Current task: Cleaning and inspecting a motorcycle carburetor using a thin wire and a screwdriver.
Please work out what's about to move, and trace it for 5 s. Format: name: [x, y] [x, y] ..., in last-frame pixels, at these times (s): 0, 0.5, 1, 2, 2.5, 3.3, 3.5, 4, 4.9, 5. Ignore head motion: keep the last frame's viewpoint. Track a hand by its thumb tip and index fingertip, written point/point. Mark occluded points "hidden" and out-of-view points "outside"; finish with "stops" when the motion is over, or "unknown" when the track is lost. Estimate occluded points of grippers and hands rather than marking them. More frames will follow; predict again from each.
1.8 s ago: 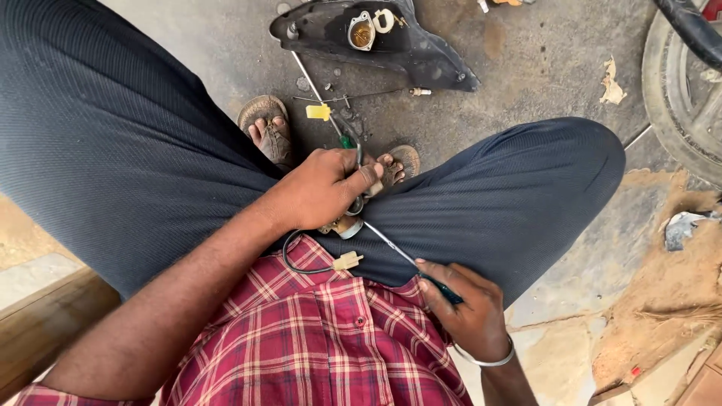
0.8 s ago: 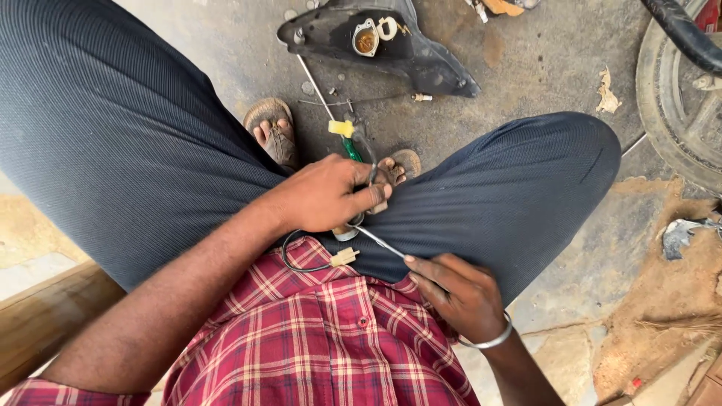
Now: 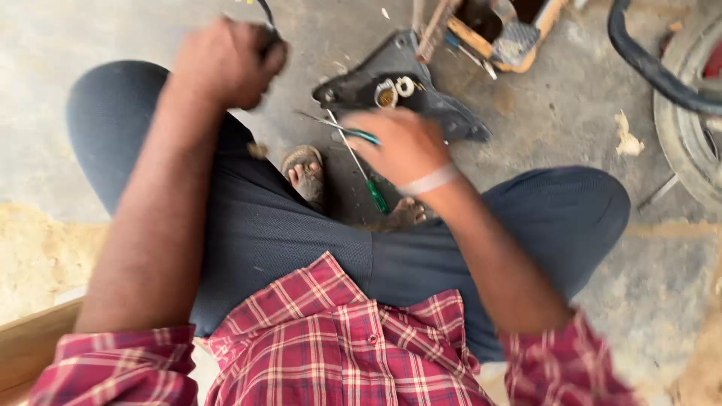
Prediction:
metal carburetor body with wires: [259, 56] [282, 96] [326, 169] [302, 157] [297, 149] [303, 146] [298, 139] [296, 138] [310, 159] [309, 158]
teal-handled flat screwdriver: [342, 127] [378, 160] [378, 147] [363, 212] [336, 195] [343, 191] [337, 185] [340, 191] [353, 203] [360, 203]
left hand: [284, 47]/[262, 51] [259, 47]/[279, 61] [321, 149]/[312, 112] [288, 129]/[310, 122] [276, 124]/[291, 117] [284, 122]/[300, 116] [272, 116]/[287, 106] [265, 114]/[281, 107] [285, 119]/[316, 125] [285, 118]/[314, 125]
right hand: [349, 142]/[348, 122] [383, 187]/[383, 157] [349, 166]/[356, 143] [371, 239]/[366, 210] [337, 222]/[338, 196] [349, 218]/[344, 193] [336, 212]/[332, 186] [340, 208]/[338, 184] [363, 223]/[358, 200] [370, 220]/[365, 200]

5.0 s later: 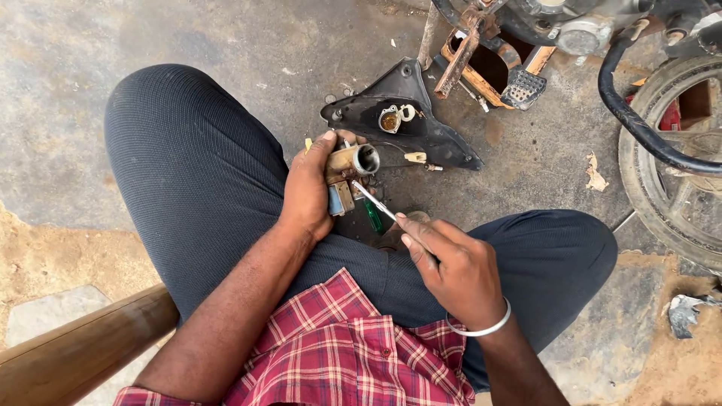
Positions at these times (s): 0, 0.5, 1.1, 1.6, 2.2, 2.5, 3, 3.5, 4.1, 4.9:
metal carburetor body with wires: [345, 173] [352, 186] [331, 154] [332, 149] [329, 149] [333, 152] [335, 153] [333, 154] [338, 154] [335, 160]
teal-handled flat screwdriver: [397, 220] [405, 215] [410, 232] [384, 217] [378, 224] [380, 213] [380, 213] [379, 222] [383, 219] [393, 205]
left hand: [327, 132]/[354, 141] [347, 144]/[370, 159] [299, 132]/[318, 110] [310, 136]/[326, 126] [305, 140]/[321, 130] [313, 146]/[329, 133] [317, 148]/[332, 134] [315, 148]/[331, 135] [317, 146]/[333, 133] [312, 136]/[328, 126]
right hand: [406, 238]/[403, 218] [417, 234]/[407, 210] [413, 246]/[413, 221] [394, 236]/[392, 216] [387, 241]/[382, 223] [384, 233]/[382, 214] [387, 234]/[385, 214] [385, 239]/[384, 222] [388, 238]/[385, 219] [394, 225]/[401, 200]

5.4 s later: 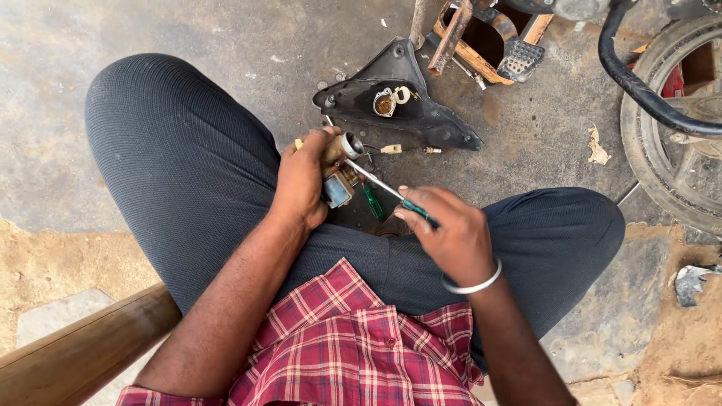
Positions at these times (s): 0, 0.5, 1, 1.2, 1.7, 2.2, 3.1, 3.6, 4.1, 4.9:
metal carburetor body with wires: [337, 164] [353, 175] [353, 185] [347, 179] [348, 183] [351, 189] [350, 189] [351, 186] [340, 157] [332, 155]
teal-handled flat screwdriver: [395, 194] [409, 208] [415, 212] [425, 212] [419, 208] [408, 209] [404, 204] [430, 183] [380, 203] [381, 196]
left hand: [326, 129]/[341, 132] [350, 144]/[360, 146] [357, 150]/[371, 159] [346, 143]/[359, 153] [350, 141]/[364, 158] [356, 147]/[368, 165] [353, 157]/[366, 164] [349, 153]/[369, 159] [321, 135]/[339, 138] [301, 124]/[326, 122]
right hand: [403, 209]/[411, 186] [420, 211]/[402, 213] [418, 233]/[418, 215] [423, 228]/[431, 219] [425, 222]/[429, 211] [415, 225]/[413, 208] [409, 218]/[410, 199] [430, 201]/[435, 182] [388, 218]/[389, 196] [382, 215]/[387, 196]

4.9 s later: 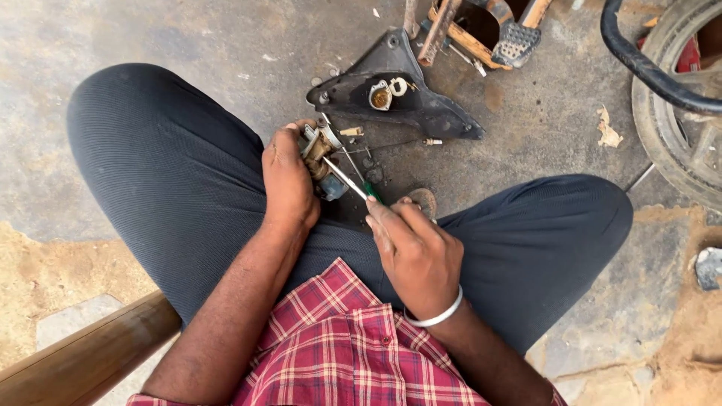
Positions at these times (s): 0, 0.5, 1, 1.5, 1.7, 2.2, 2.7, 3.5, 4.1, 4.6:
metal carburetor body with wires: [322, 157] [321, 159] [318, 154] [319, 156] [323, 160] [332, 169] [328, 175] [338, 187] [346, 190] [346, 188]
teal-handled flat screwdriver: [368, 198] [371, 194] [363, 198] [377, 208] [402, 202] [401, 198] [390, 201] [386, 221] [391, 224] [390, 215]
left hand: [288, 128]/[315, 124] [289, 129]/[315, 126] [289, 126]/[314, 124] [287, 129]/[314, 122] [289, 119]/[322, 124] [315, 129]/[334, 134] [318, 131]/[330, 144] [324, 163]/[340, 148] [341, 173]/[345, 158] [338, 171]/[349, 153]
right hand: [369, 218]/[373, 198] [371, 216]/[372, 199] [365, 216]/[367, 198] [386, 210]/[375, 201] [405, 214]/[405, 194] [401, 218]/[407, 199] [391, 213]/[393, 190] [395, 239]/[392, 219] [397, 237]/[395, 220] [388, 239]/[394, 214]

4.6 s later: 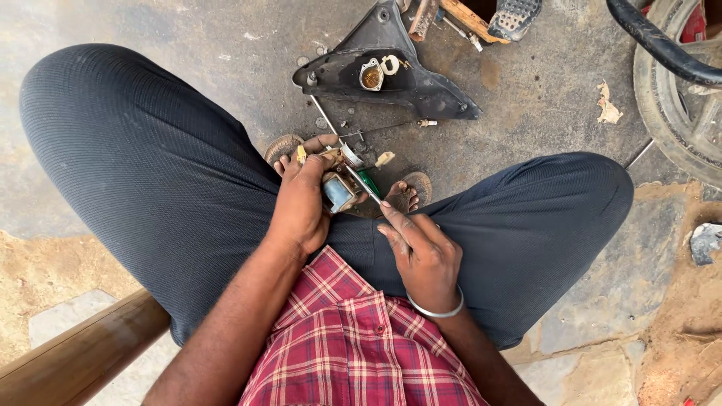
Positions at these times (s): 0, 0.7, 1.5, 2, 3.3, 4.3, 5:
metal carburetor body with wires: [335, 176] [330, 177] [339, 182] [341, 181] [327, 177] [348, 184] [336, 198]
teal-handled flat screwdriver: [381, 203] [382, 205] [407, 202] [400, 206] [408, 223] [394, 214] [419, 249]
left hand: [326, 158]/[337, 138] [326, 157]/[330, 141] [340, 162]/[349, 149] [335, 158]/[346, 146] [316, 161]/[331, 137] [335, 183]/[345, 155] [326, 187]/[344, 156]
right hand: [381, 227]/[386, 202] [382, 228]/[384, 204] [415, 226]/[412, 200] [405, 226]/[406, 203] [416, 244]/[416, 216] [392, 236]/[389, 214] [426, 274]/[430, 254]

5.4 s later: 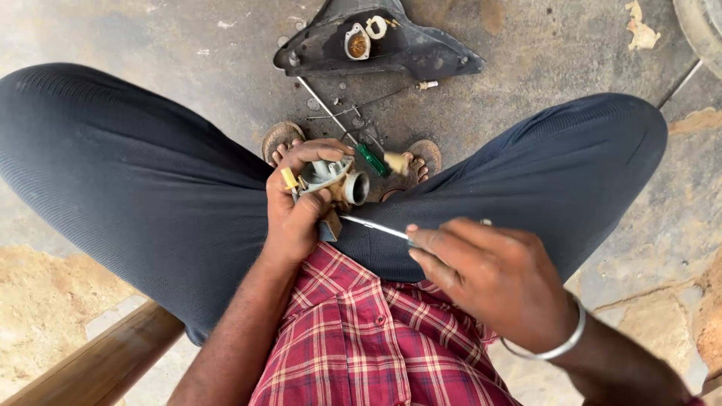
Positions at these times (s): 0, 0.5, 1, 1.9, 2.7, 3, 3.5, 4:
metal carburetor body with wires: [333, 191] [335, 185] [331, 184] [346, 166] [335, 174] [334, 170] [341, 181] [346, 186]
teal-handled flat screwdriver: [406, 237] [399, 225] [401, 232] [516, 169] [461, 175] [448, 156] [456, 166] [463, 166]
left hand: [324, 191]/[339, 164] [324, 188]/[342, 151] [318, 179]/[337, 146] [352, 197]/[359, 131] [363, 212]/[326, 134] [362, 203]/[327, 135] [362, 211]/[337, 159] [365, 212]/[346, 169]
right hand: [411, 260]/[413, 238] [405, 252]/[406, 222] [408, 258]/[405, 223] [505, 192]/[523, 170] [428, 196]/[433, 175] [401, 177]/[412, 167] [406, 178]/[407, 161] [418, 175]/[413, 162]

